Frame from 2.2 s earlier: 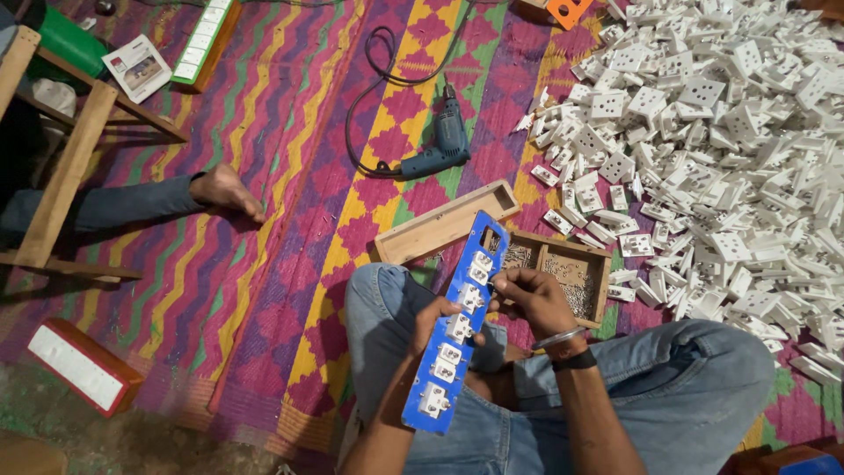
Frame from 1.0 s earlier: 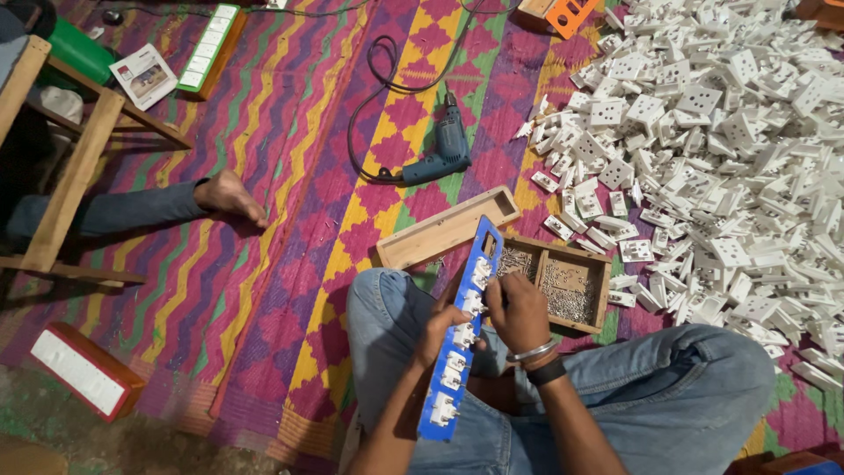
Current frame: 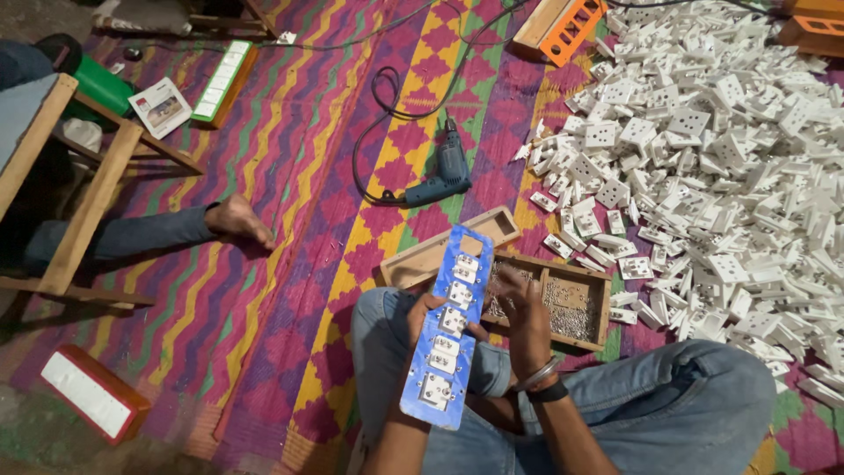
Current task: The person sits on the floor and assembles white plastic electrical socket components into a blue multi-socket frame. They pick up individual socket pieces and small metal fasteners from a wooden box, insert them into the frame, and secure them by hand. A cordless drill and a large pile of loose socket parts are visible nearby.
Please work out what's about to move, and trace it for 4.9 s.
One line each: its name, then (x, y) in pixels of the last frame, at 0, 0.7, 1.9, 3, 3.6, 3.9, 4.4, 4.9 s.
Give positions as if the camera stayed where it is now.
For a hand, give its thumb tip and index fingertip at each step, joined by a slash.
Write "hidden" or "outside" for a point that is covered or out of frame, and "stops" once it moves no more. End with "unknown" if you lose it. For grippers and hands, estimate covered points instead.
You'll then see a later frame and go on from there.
blue multi-socket frame: (448, 326) (467, 347) (474, 362) stops
left hand: (442, 298)/(478, 285) (469, 329)/(498, 330) (484, 346)/(495, 294) stops
right hand: (536, 279)/(500, 270) (556, 313)/(561, 315) (511, 296)/(508, 294) stops

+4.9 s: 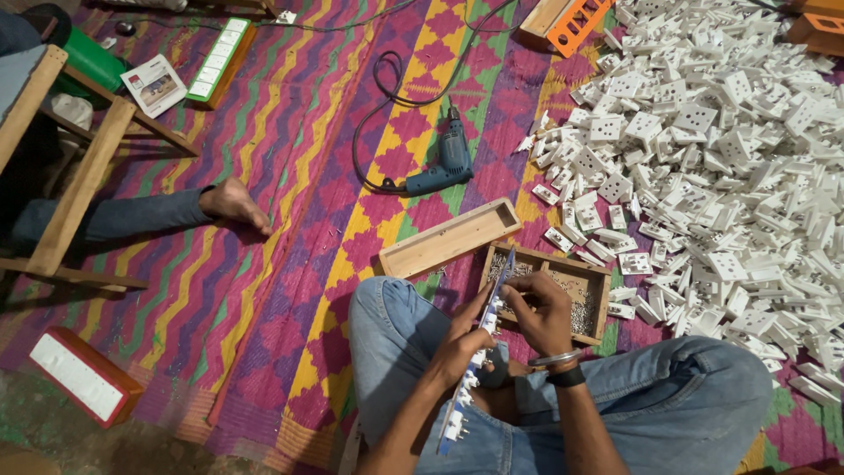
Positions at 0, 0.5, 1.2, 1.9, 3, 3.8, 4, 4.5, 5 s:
left hand: (488, 338)/(493, 280) (490, 336)/(492, 280) (488, 338)/(491, 280) (492, 339)/(501, 283) (495, 337)/(503, 281) (500, 342)/(508, 292) (493, 339)/(495, 297) stops
right hand: (506, 289)/(508, 285) (503, 289)/(507, 282) (504, 291)/(506, 281) (516, 278)/(518, 282) (519, 281)/(526, 282) (542, 275)/(551, 279) (563, 300)/(566, 296) (555, 302)/(556, 302) (550, 299)/(556, 303)

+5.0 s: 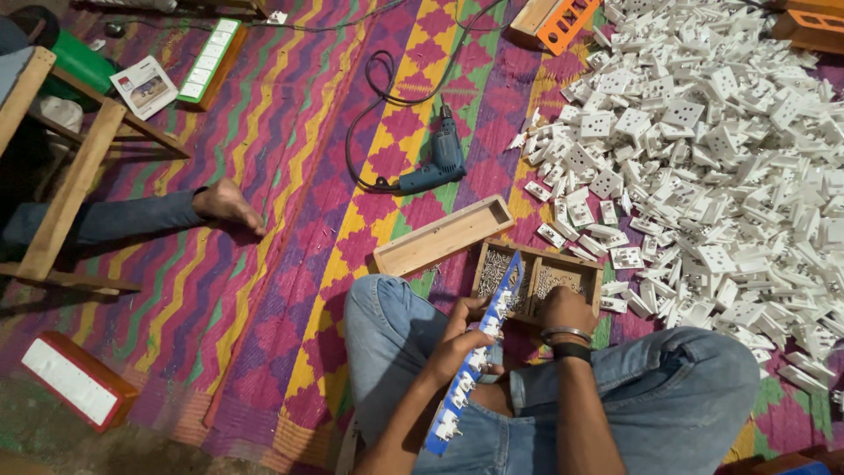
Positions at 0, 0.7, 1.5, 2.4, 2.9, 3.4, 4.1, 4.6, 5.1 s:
blue multi-socket frame: (475, 354) (472, 355) (471, 353) (475, 356) (480, 356) (454, 314) (462, 353) (420, 316) (423, 316)
left hand: (490, 336)/(489, 301) (486, 338)/(485, 305) (484, 333)/(483, 301) (491, 337)/(489, 303) (498, 341)/(496, 305) (488, 331)/(451, 267) (464, 323)/(474, 308) (445, 329)/(441, 266) (443, 330)/(436, 269)
right hand: (547, 298)/(553, 302) (503, 304)/(499, 300) (500, 300)/(497, 297) (507, 294)/(519, 289) (516, 290)/(524, 285) (527, 281)/(523, 295) (615, 188)/(626, 169) (505, 281)/(501, 269) (516, 263)/(517, 254)

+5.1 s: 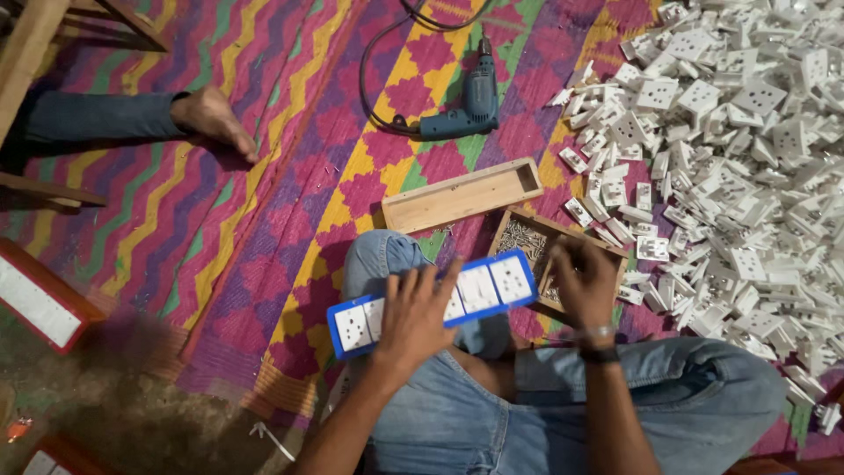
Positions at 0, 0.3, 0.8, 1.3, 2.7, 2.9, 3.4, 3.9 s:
white square socket piece: (510, 278) (496, 269) stops
right hand: (545, 259)/(548, 248) (516, 273)/(517, 263) (559, 254)/(555, 253) (548, 261)/(538, 246) (541, 257)/(541, 253) (521, 277)/(518, 273) (511, 277)/(512, 275) (507, 280)/(512, 278)

